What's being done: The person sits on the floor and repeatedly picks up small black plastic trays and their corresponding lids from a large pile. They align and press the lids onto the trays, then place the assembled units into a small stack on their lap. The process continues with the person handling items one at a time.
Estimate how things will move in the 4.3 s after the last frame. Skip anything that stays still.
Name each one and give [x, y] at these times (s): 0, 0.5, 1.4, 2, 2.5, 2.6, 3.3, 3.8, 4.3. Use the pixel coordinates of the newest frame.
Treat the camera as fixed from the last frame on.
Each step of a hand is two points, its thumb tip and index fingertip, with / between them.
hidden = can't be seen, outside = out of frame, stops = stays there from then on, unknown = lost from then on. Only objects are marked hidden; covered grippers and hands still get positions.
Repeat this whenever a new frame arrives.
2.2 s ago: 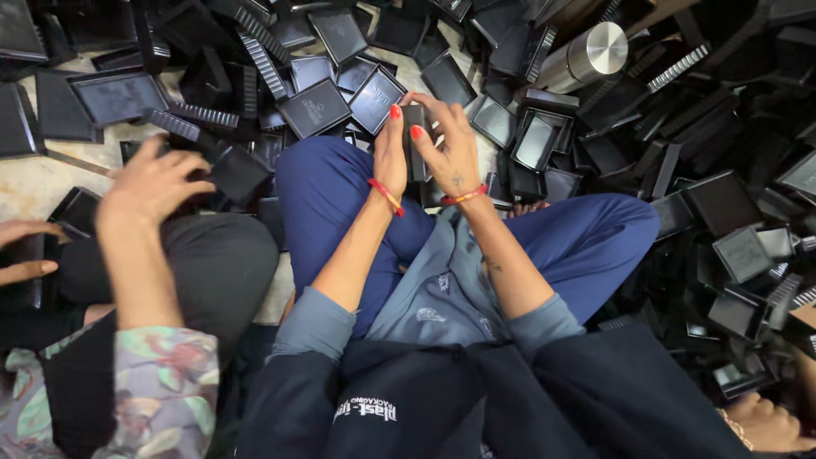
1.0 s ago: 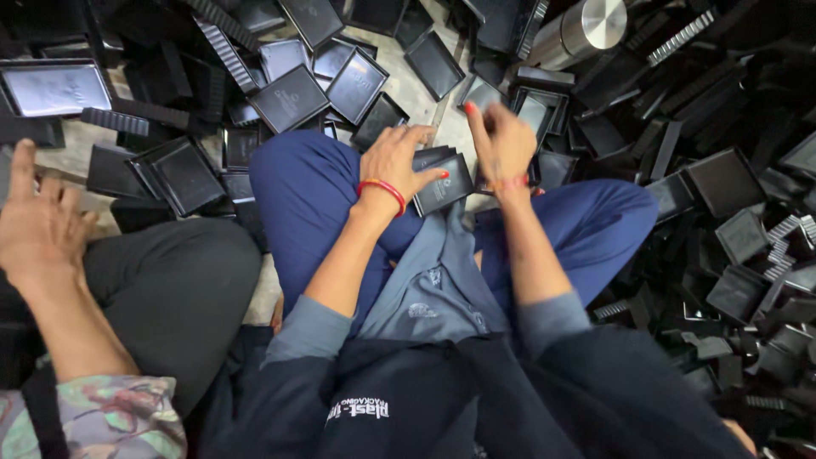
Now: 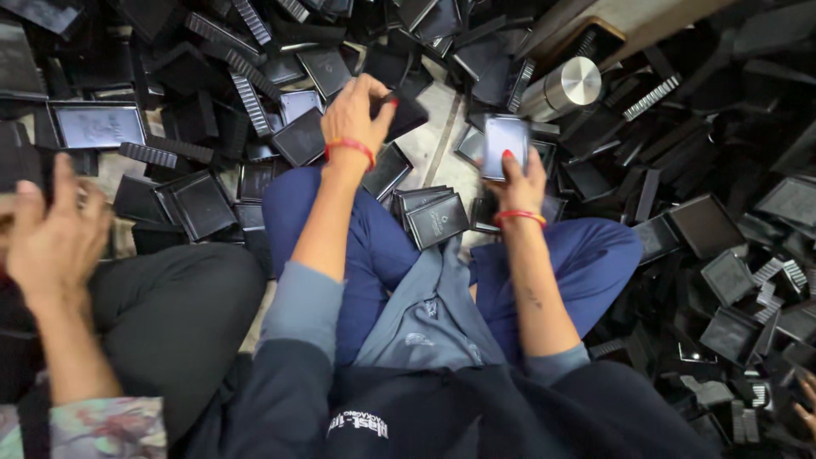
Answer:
black plastic tray: [505, 148] [435, 152] [411, 180] [399, 175] [437, 177] [438, 185] [442, 193] [431, 232] [426, 233]
black plastic lid: [402, 115] [403, 164] [396, 181] [394, 173] hidden hidden hidden hidden hidden
black plastic tray: [472, 147] [472, 147] [472, 147] [472, 147] [472, 147] [472, 147] [472, 147] [472, 147] [459, 164]
left hand: [392, 105]/[380, 99] [388, 140]/[390, 136] [377, 150]/[403, 134] [378, 154]/[395, 126] [440, 197]/[436, 158] [441, 201]/[438, 162] [452, 213]/[433, 189] [432, 228]/[412, 208] [421, 201]/[408, 165]
right hand: [507, 156]/[510, 147] [436, 156]/[447, 145] [408, 175]/[419, 136] [396, 172]/[409, 130] [473, 155]/[465, 137] [461, 178]/[460, 152] [472, 170]/[473, 160] [461, 214]/[467, 212] [455, 179]/[474, 139]

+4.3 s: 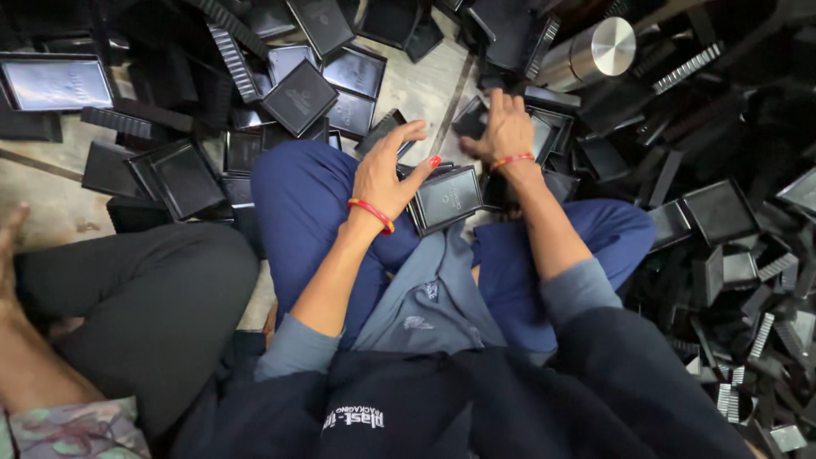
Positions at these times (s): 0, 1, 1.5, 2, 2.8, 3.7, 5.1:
black plastic tray: [473, 120] hidden hidden [401, 118] [397, 126] [395, 123] [417, 179]
black plastic lid: hidden [508, 21] [514, 31] [423, 121] [412, 117] hidden hidden
left hand: [434, 160]/[422, 119] [423, 112]/[421, 90] [415, 111]/[403, 71] [374, 97]/[405, 77] [371, 95]/[395, 71] [417, 152]/[408, 109] [397, 175]/[381, 143]
right hand: [464, 137]/[488, 92] outside [525, 33]/[528, 33] [439, 105]/[422, 60] [400, 115]/[396, 65] [380, 124]/[388, 81] [448, 189]/[429, 167]

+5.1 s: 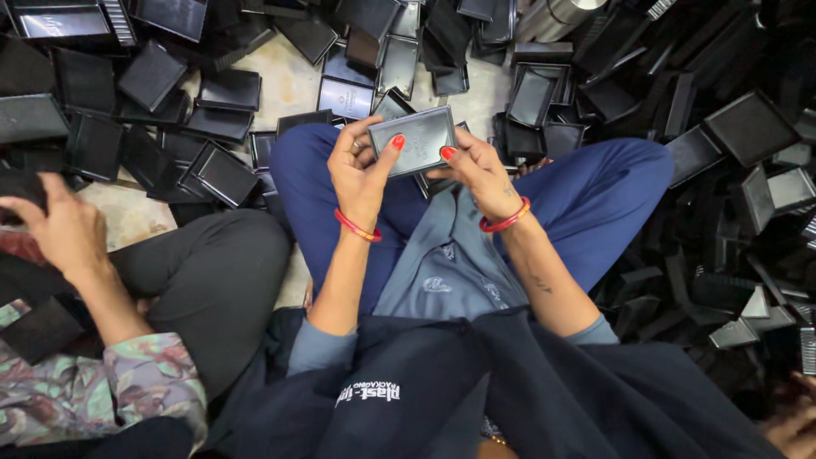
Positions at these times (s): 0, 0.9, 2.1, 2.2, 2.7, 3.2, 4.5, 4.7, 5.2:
black plastic tray: [413, 140] [434, 192] [432, 259] [431, 264] [440, 320] [468, 302] [442, 301] [444, 309] [453, 321]
left hand: [398, 143]/[380, 117] [457, 232]/[426, 157] [440, 295]/[420, 228] [436, 295]/[423, 233] [467, 346]/[456, 278] [446, 344]/[435, 316] [447, 338]/[440, 280] [449, 331]/[443, 277] [459, 316]/[444, 287]
right hand: [447, 148]/[428, 133] [439, 200]/[443, 134] [451, 291]/[428, 211] [465, 277]/[437, 202] [466, 326]/[418, 281] [487, 303]/[442, 259] [473, 315]/[464, 261] [458, 299]/[459, 287] [449, 285]/[460, 281]

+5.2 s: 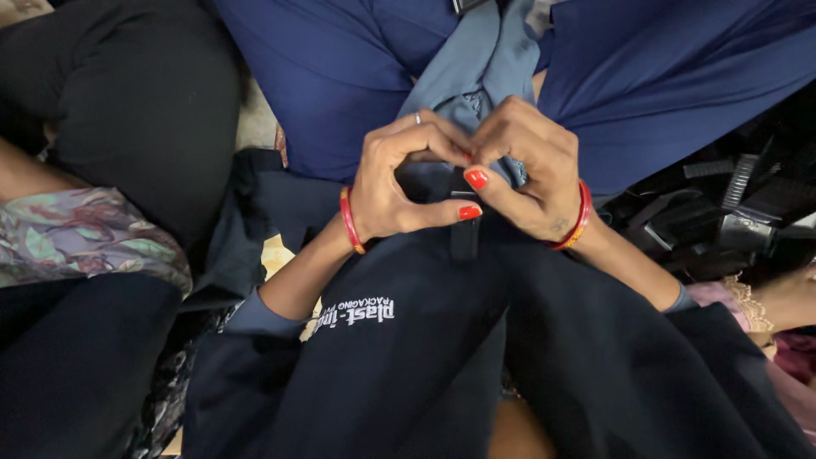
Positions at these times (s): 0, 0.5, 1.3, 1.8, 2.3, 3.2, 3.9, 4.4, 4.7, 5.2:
black plastic tray: [464, 214] [474, 226] [479, 222] [481, 231] [478, 213] [438, 190] outside outside outside outside
black plastic lid: hidden hidden hidden hidden hidden hidden hidden outside outside [547, 5]
left hand: [473, 209]/[461, 165] [477, 229]/[469, 185] [488, 242]/[467, 155] [481, 259]/[450, 169] [477, 248]/[466, 156] [418, 194]/[418, 123] outside outside outside outside
right hand: [469, 170]/[485, 164] [516, 192]/[500, 191] [533, 231]/[507, 207] [529, 279]/[505, 221] [520, 283]/[490, 216] [510, 190]/[513, 197] outside outside outside [578, 16]/outside

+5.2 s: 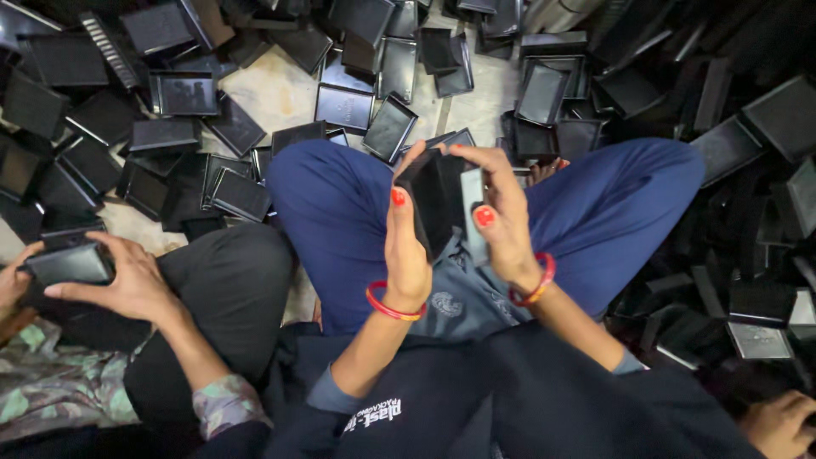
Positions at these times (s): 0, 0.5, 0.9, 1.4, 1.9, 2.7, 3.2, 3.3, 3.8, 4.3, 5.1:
black plastic tray: [427, 204] [445, 193] [465, 205] [474, 249] [444, 157] hidden hidden hidden hidden hidden hidden
black plastic lid: [469, 208] [456, 192] hidden hidden hidden hidden hidden hidden hidden hidden hidden
stack of black plastic cases: [449, 140] [449, 140] [449, 140] [449, 140] [449, 140] [458, 131] [459, 132] [466, 123] [490, 141] [482, 167] [477, 165]
left hand: [395, 190]/[420, 148] [434, 196]/[429, 153] [466, 212]/[453, 160] [482, 260]/[476, 233] [453, 166]/[432, 146] [445, 199]/[425, 151] [470, 209]/[430, 151] [490, 199]/[437, 145] [530, 212]/[463, 129] [494, 225]/[486, 167] [490, 220]/[475, 161]
right hand: [482, 212]/[461, 153] [453, 214]/[450, 158] [463, 232]/[466, 183] [480, 230]/[494, 221] [449, 133]/[464, 131] [462, 200]/[452, 192] [489, 204]/[478, 207] [505, 197]/[493, 202] [559, 223]/[528, 206] [538, 218]/[487, 228] [520, 222]/[500, 238]

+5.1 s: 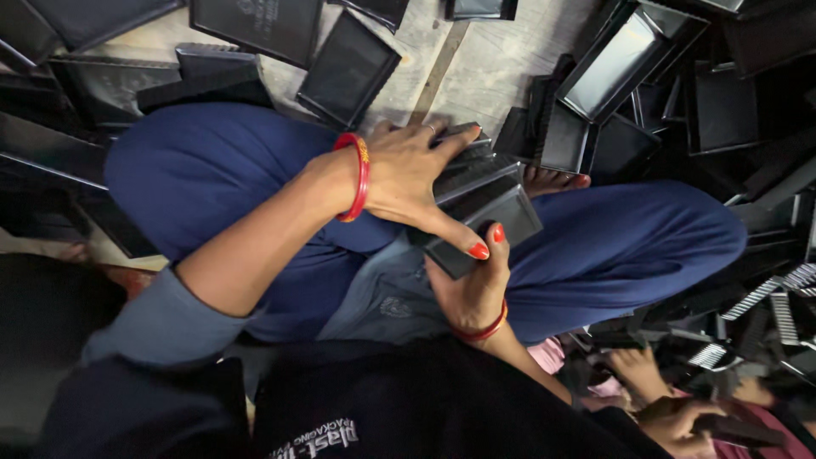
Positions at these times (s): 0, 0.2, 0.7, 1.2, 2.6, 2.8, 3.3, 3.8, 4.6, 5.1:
stack of black plastic cases: [478, 207] [482, 198] [496, 169] [520, 154] [495, 179] [490, 188] [490, 197] [484, 318] [470, 413] [466, 416]
left hand: [469, 260]/[469, 122] [473, 256]/[468, 112] [494, 216]/[445, 76] [542, 200]/[459, 86] [492, 186]/[434, 80] [442, 120]/[425, 76] [452, 149]/[430, 105] [444, 243]/[427, 177] [432, 290]/[413, 216] [413, 390]/[406, 239]
right hand: [501, 230]/[469, 215] [513, 221]/[469, 194] [544, 180]/[502, 152] [574, 172]/[539, 156] [526, 161]/[497, 145] [569, 154]/[508, 121] [534, 199]/[486, 178] [537, 258]/[472, 239] [530, 284]/[467, 246] [517, 280]/[453, 253]

